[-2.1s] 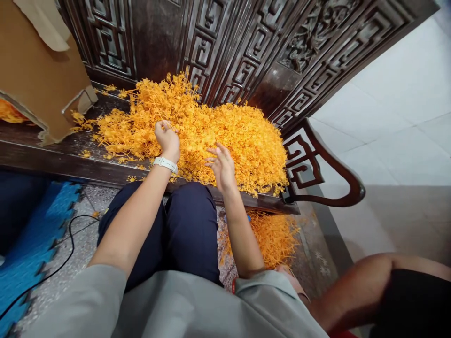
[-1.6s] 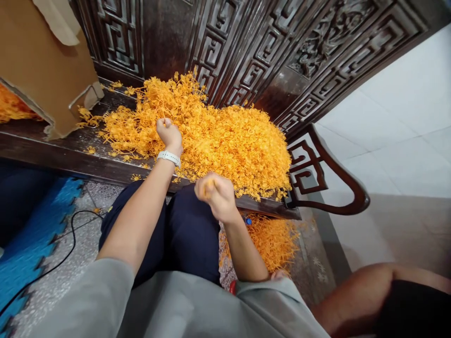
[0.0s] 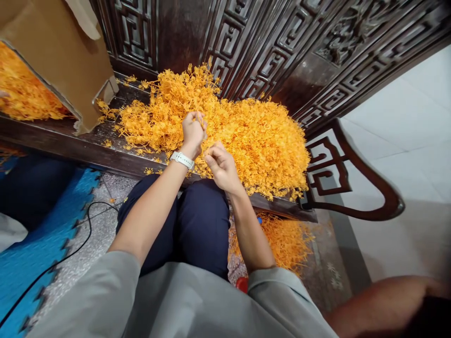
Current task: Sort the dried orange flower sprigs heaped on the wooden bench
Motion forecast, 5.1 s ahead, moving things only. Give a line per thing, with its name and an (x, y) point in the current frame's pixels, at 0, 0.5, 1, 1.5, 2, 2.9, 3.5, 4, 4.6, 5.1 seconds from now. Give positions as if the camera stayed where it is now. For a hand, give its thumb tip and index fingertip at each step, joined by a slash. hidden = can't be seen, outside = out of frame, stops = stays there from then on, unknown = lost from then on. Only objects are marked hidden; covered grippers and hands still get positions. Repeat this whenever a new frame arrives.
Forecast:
bunch of orange flower sprigs: (202, 123) (216, 135) (232, 148) (230, 146) (223, 137) (238, 158) (219, 145) (221, 143) (219, 139) (223, 149)
left hand: (202, 112)/(204, 118) (225, 142)/(235, 140) (246, 132)/(235, 142) (243, 133)/(233, 140) (246, 139)/(226, 132) (240, 156)/(227, 162) (240, 133)/(225, 143) (230, 135)/(218, 143) (229, 131)/(218, 138) (238, 146)/(220, 154)
right hand: (205, 151)/(209, 163) (256, 191)/(235, 185) (258, 156)/(261, 162) (228, 156)/(228, 163) (344, 137)/(313, 126) (248, 156)/(249, 161) (301, 135)/(268, 136) (250, 139)/(242, 149) (251, 140)/(252, 140) (258, 131)/(248, 130)

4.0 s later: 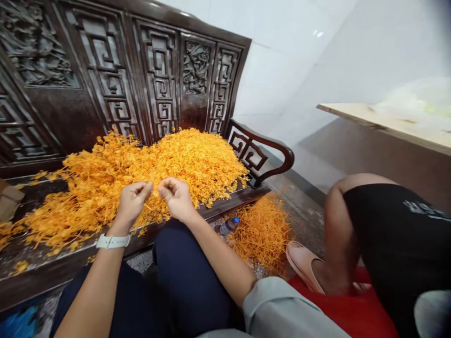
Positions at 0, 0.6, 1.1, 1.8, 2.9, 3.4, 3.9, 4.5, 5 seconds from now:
bunch of orange flower sprigs: (149, 193) (146, 191) (150, 199) (150, 190) (150, 200) (176, 188) (162, 191) (157, 189) (124, 188)
left hand: (152, 184)/(147, 195) (150, 181)/(147, 190) (159, 190)/(153, 203) (150, 187)/(147, 193) (158, 190)/(153, 194) (183, 187)/(177, 169) (169, 180)/(164, 179) (158, 177)/(153, 178) (113, 172)/(118, 180)
right hand: (152, 188)/(161, 192) (169, 179)/(171, 178) (167, 171)/(165, 171) (170, 172)/(162, 176) (288, 180)/(283, 172) (186, 195)/(186, 187) (168, 191)/(171, 183) (160, 197)/(162, 186) (149, 203)/(154, 207)

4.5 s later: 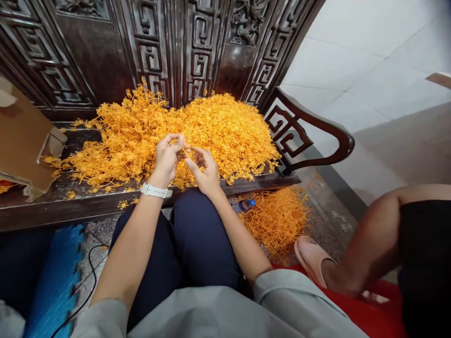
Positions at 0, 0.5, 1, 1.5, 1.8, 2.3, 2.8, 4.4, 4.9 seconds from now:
bunch of orange flower sprigs: (183, 152) (149, 146) (127, 144) (144, 146) (162, 144) (150, 148) (143, 148) (132, 152) (128, 149)
left hand: (185, 138)/(180, 139) (140, 126)/(144, 135) (124, 136)/(117, 140) (142, 135)/(132, 138) (154, 137)/(147, 141) (138, 137)/(133, 138) (120, 130)/(125, 135) (111, 143)/(116, 146) unknown
right hand: (186, 160)/(189, 150) (174, 164)/(177, 171) (202, 201)/(201, 201) (161, 161)/(168, 168) (178, 185)/(164, 182) (189, 138)/(193, 130) (162, 159)/(166, 178) (202, 138)/(204, 125) (167, 180)/(180, 188)

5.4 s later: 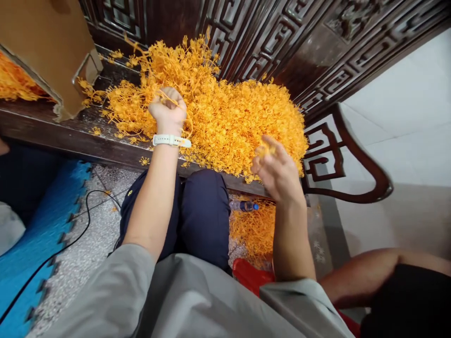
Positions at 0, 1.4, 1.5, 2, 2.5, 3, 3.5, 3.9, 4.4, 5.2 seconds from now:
bunch of orange flower sprigs: (170, 99) (302, 196) (302, 196) (302, 196) (302, 196) (309, 195) (323, 249) hidden hidden hidden
bunch of orange flower sprigs: hidden hidden hidden hidden hidden hidden hidden hidden (252, 56) (214, 108)
left hand: (163, 79)/(165, 96) (207, 123)/(208, 124) (212, 137)/(216, 138) (224, 156)/(223, 163) (220, 157)/(218, 163) (209, 156)/(203, 155) (183, 112)/(180, 97) (173, 124)/(170, 114) (183, 119)/(184, 98) (206, 117)/(202, 114)
right hand: (256, 163)/(261, 153) (312, 205)/(289, 193) (291, 203)/(277, 194) (194, 213)/(194, 181) (287, 194)/(301, 192) (297, 200)/(297, 201) (309, 211)/(315, 217) (208, 115)/(210, 114) (283, 39)/(269, 54) (231, 100)/(229, 112)

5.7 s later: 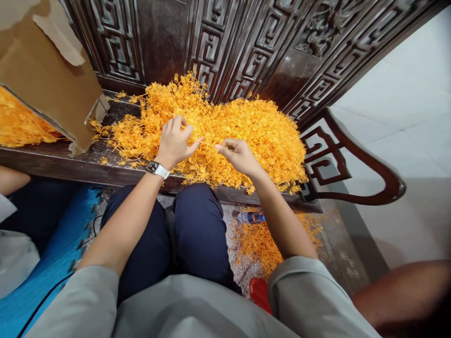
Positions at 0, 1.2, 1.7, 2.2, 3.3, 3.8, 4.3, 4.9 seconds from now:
bunch of orange flower sprigs: (201, 146) (199, 147) (197, 140) (203, 150) (193, 141) (203, 148) (203, 140) (211, 143)
left hand: (198, 139)/(192, 135) (195, 144)/(203, 139) (195, 138)/(197, 140) (200, 137)/(197, 142) (195, 132)/(193, 140) (203, 142)/(205, 141) (200, 139)/(200, 139) (202, 127)/(205, 141)
right hand: (214, 146)/(223, 155) (224, 145)/(227, 136) (250, 180)/(232, 179) (204, 156)/(204, 164) (225, 259)/(220, 260) (202, 153)/(206, 156) (270, 139)/(263, 158) (248, 145)/(240, 154)

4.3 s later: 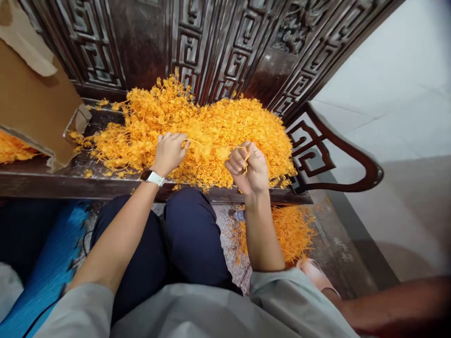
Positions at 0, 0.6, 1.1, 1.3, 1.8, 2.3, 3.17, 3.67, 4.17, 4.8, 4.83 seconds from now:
bunch of orange flower sprigs: (189, 146) (195, 150) (203, 156) (205, 159) (181, 141) (207, 161) (190, 152) (201, 153) (179, 148) (188, 158) (187, 158)
left hand: (185, 146)/(186, 145) (185, 135)/(189, 148) (208, 152)/(204, 158) (208, 158)/(203, 162) (195, 137)/(190, 144) (212, 162)/(201, 166) (196, 135)/(198, 145) unknown
right hand: (248, 144)/(246, 162) (231, 149)/(225, 158) (221, 146)/(218, 142) (227, 145)/(226, 149) (289, 228)/(289, 233) (217, 155)/(214, 163) (255, 148)/(249, 143) (207, 151)/(207, 158) (263, 223)/(257, 222) (201, 169)/(201, 174) (201, 171)/(201, 177)

